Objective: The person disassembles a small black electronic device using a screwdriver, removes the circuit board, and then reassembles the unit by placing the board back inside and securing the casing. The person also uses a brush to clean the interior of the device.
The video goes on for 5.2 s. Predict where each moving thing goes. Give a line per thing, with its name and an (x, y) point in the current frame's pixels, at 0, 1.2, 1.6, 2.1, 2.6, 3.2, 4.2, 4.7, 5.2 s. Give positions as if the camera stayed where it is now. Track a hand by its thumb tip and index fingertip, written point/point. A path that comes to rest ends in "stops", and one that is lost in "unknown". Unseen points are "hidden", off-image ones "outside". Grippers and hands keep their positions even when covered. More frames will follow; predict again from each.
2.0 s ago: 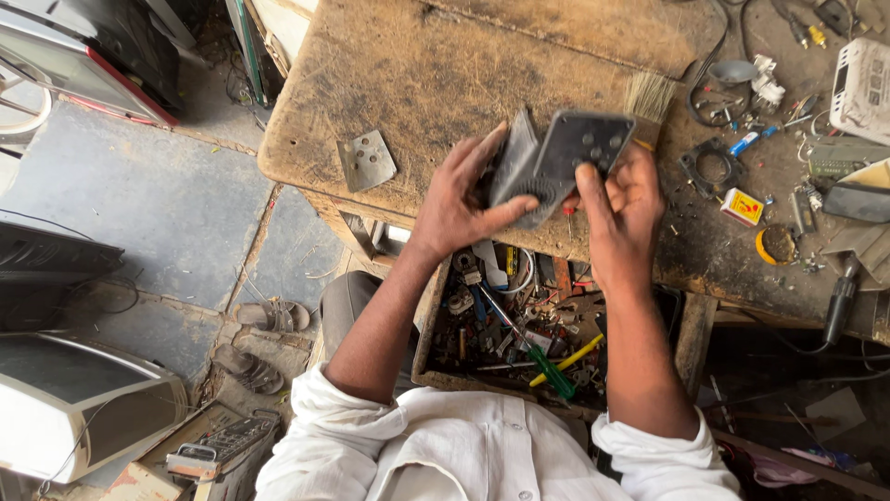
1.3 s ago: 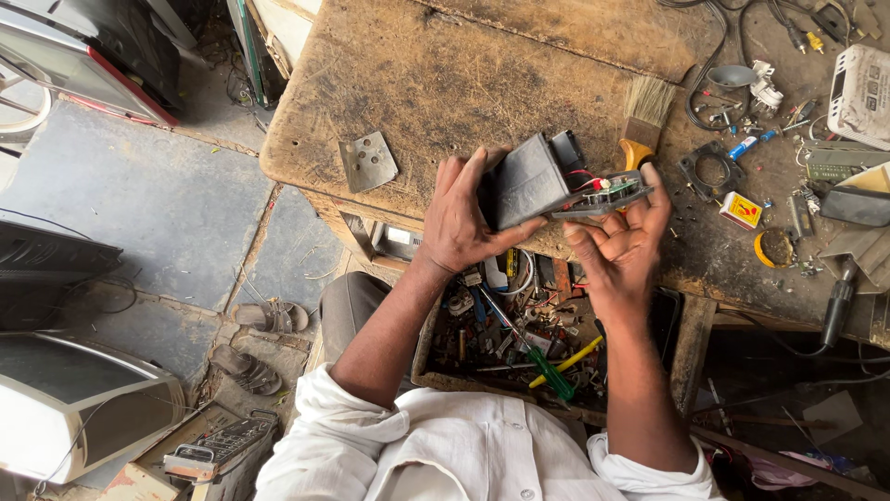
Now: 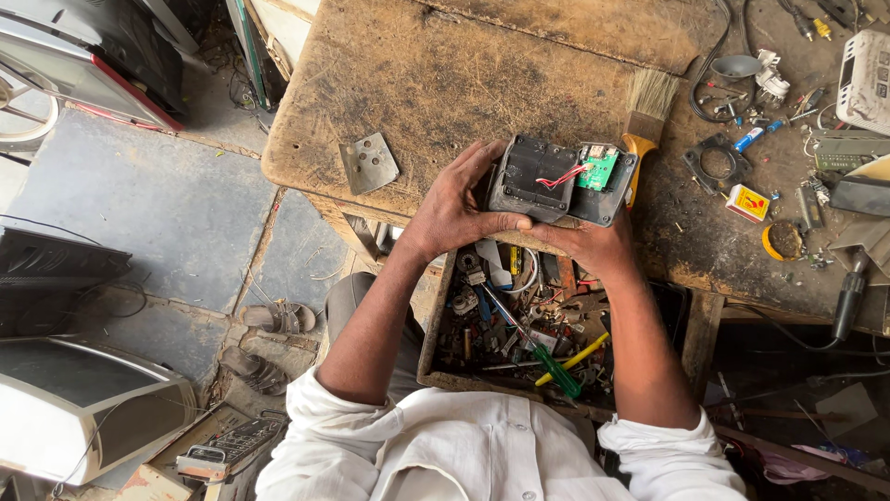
black plastic speaker casing: (535, 178) (537, 182) (537, 183) (534, 187) (535, 193) (539, 189) (543, 199) hidden hidden
black end panel with green circuit board: (601, 184) (603, 182) (604, 181) (600, 186) (603, 196) (603, 216) (571, 240) hidden hidden
left hand: (531, 232)/(508, 136) (532, 236)/(504, 139) (533, 238)/(506, 139) (534, 240)/(501, 141) (534, 246)/(510, 149) (517, 226)/(522, 166) (505, 214)/(519, 173) unknown
right hand: (531, 228)/(551, 180) (531, 228)/(557, 174) (534, 228)/(552, 168) (563, 237)/(601, 125) (543, 233)/(557, 178) (548, 231)/(592, 163) (617, 288)/(635, 262) (589, 320)/(593, 305) (585, 342)/(586, 330)

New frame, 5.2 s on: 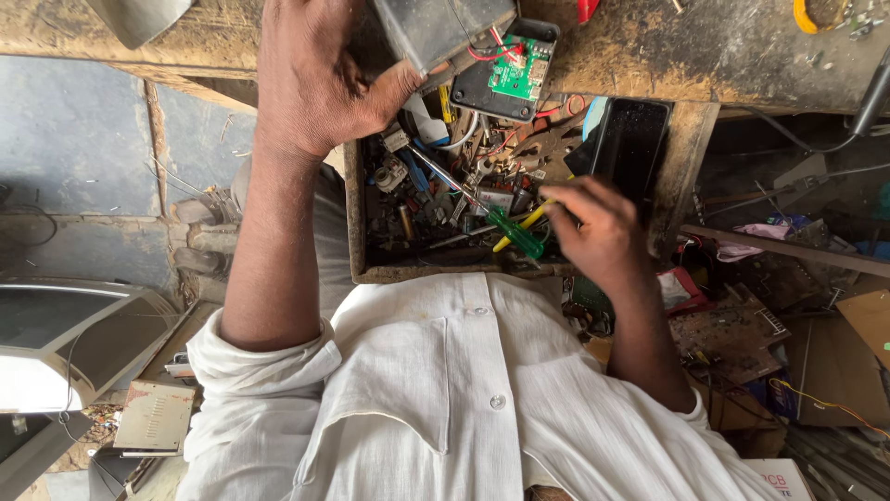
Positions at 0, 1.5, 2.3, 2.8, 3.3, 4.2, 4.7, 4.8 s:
small red screwdriver: hidden outside (514, 29) (476, 22) outside outside outside outside
right hand: (543, 207)/(543, 192) outside (494, 49)/outside (457, 23)/outside outside outside outside outside

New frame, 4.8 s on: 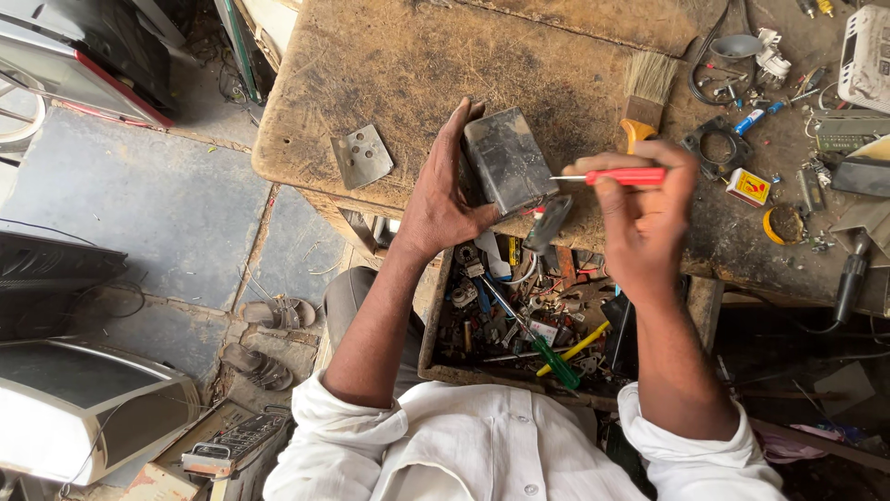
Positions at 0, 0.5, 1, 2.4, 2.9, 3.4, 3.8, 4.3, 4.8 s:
black plastic speaker casing: (508, 160) (506, 158) (509, 157) (508, 138) (504, 136) (517, 165) (527, 186) (505, 171) (505, 171)
small red screwdriver: (617, 177) (580, 184) (565, 179) (550, 168) (548, 169) (580, 277) (560, 286) stops
long green-handled screwdriver: (541, 345) (541, 345) (541, 345) (541, 345) (541, 345) (541, 345) (562, 338) (656, 332) (554, 385)
left hand: (512, 210)/(465, 98) (527, 222)/(469, 103) (529, 219)/(489, 110) (543, 197)/(551, 178) (538, 191)/(541, 171) (519, 193)/(508, 195) (513, 181)/(513, 158) (492, 266)/(478, 219) (519, 379)/(526, 362)
right hand: (600, 179)/(625, 159) (564, 186)/(581, 167) (552, 182)/(565, 161) (561, 137)/outside (538, 195)/(544, 157) (563, 287)/(582, 260) (563, 347)/(571, 337) (669, 344)/(697, 342) (571, 401)/(569, 377)

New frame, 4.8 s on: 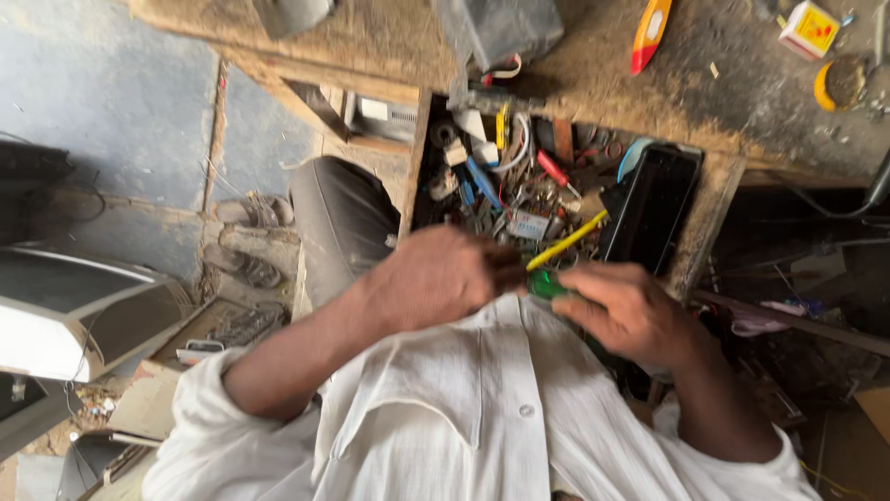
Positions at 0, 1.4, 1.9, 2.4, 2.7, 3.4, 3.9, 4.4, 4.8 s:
black plastic speaker casing: (503, 28) (503, 28) (503, 28) outside outside outside stops
long green-handled screwdriver: (542, 284) (545, 272) (617, 265) hidden outside hidden hidden outside hidden
left hand: (502, 283)/(511, 263) (324, 119)/(395, 191) (374, 94)/(457, 175) (499, 81)/outside (492, 81)/outside (505, 81)/outside (503, 62)/outside (502, 66)/outside (501, 69)/outside
right hand: (562, 303)/(561, 278) (554, 270)/(563, 251) (647, 272)/(670, 223) outside outside unknown

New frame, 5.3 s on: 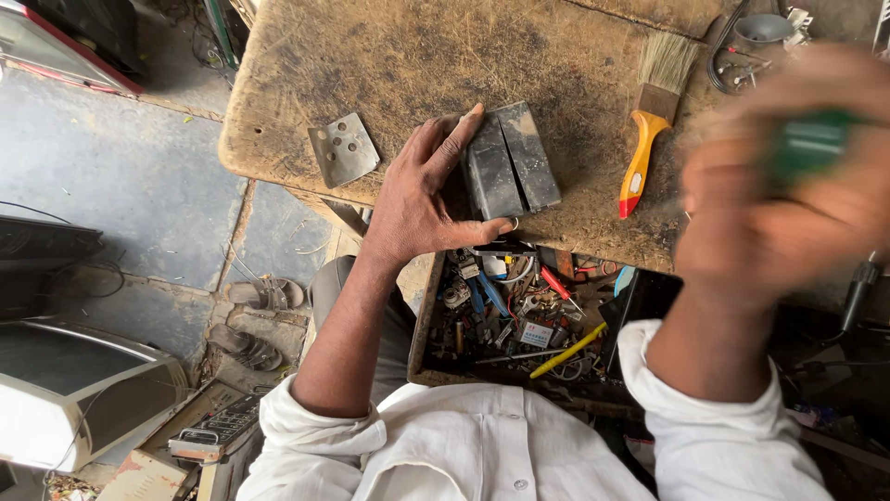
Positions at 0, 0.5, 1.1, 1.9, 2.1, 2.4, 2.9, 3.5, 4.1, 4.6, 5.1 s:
black plastic speaker casing: (510, 161) (515, 170) (516, 162) (513, 139) (518, 137) (512, 129) (518, 114) (515, 112) (514, 114) (514, 119) (508, 122)
black end panel with green circuit board: hidden hidden (466, 245) (450, 228) (452, 228) (453, 215) (447, 210) stops
long green-handled screwdriver: (804, 146) (767, 176) (728, 209) (728, 209) (728, 209) (728, 209) (728, 209) (728, 209) (684, 143) (675, 128) (676, 121)
left hand: (512, 230)/(479, 109) (513, 240)/(484, 109) (465, 224)/(481, 105) (452, 161)/(468, 91) (477, 190)/(462, 97) (444, 145)/(451, 87) (431, 138)/(463, 101) stops
right hand: (704, 137)/(731, 69) (537, 246)/(521, 90) (565, 219)/(516, 91) (594, 152)/(567, 104) (592, 152)/(573, 105) (606, 120)/(593, 86) (623, 55)/(612, 22) (629, 46)/(606, 14) (671, 91)/(659, 75) (622, 131)/(640, 73) (500, 213)/(520, 138)

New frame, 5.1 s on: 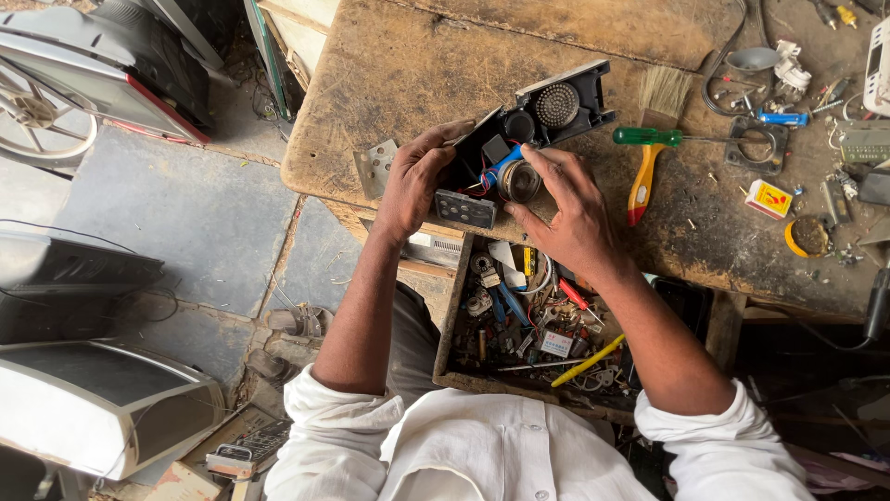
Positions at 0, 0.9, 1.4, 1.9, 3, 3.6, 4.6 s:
black plastic speaker casing: (516, 134) (514, 133) (513, 132) (512, 130) (501, 132) stops
black end panel with green circuit board: (466, 209) (463, 207) (463, 205) (465, 207) (510, 237) stops
small round metal speaker driver: (520, 180) (551, 191) (548, 190) (547, 187) (573, 179) (572, 178) (562, 184)
left hand: (452, 145)/(476, 118) (450, 143)/(479, 120) (449, 147)/(477, 123) (445, 148)/(467, 123) (469, 144)/(469, 119) (482, 177)/(481, 142) (477, 172)/(480, 140)
right hand: (512, 212)/(525, 145) (535, 214)/(549, 172) (540, 212)/(565, 187) (538, 206)/(561, 164) (583, 190)/(586, 154) (577, 196)/(587, 156) (563, 202)/(573, 158)

